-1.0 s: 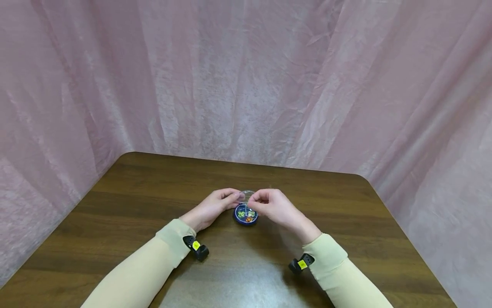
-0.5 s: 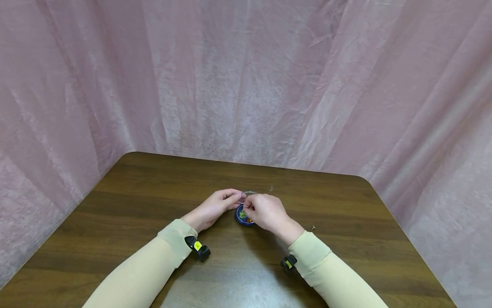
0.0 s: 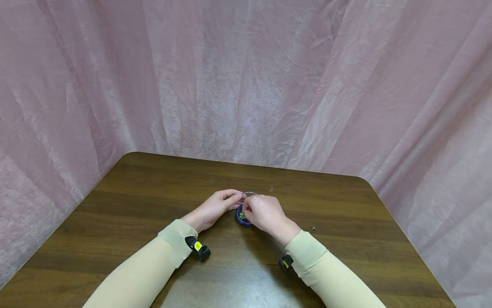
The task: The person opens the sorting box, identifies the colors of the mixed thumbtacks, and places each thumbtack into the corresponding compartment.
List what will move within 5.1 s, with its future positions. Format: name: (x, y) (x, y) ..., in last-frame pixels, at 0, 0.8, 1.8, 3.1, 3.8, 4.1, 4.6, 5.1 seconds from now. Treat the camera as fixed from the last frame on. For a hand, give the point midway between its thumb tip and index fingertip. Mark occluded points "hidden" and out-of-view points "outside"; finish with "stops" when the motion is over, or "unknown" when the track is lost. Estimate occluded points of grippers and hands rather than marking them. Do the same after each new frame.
right hand: (243, 211) (268, 213) (304, 221) (307, 226) (308, 227) (311, 229) (315, 229) (316, 230)

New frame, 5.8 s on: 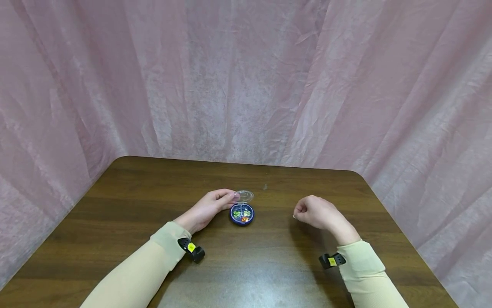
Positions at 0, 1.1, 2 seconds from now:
mint green thumbtack: (294, 216) (282, 197) (286, 194)
right hand: (294, 216) (280, 199) (283, 198)

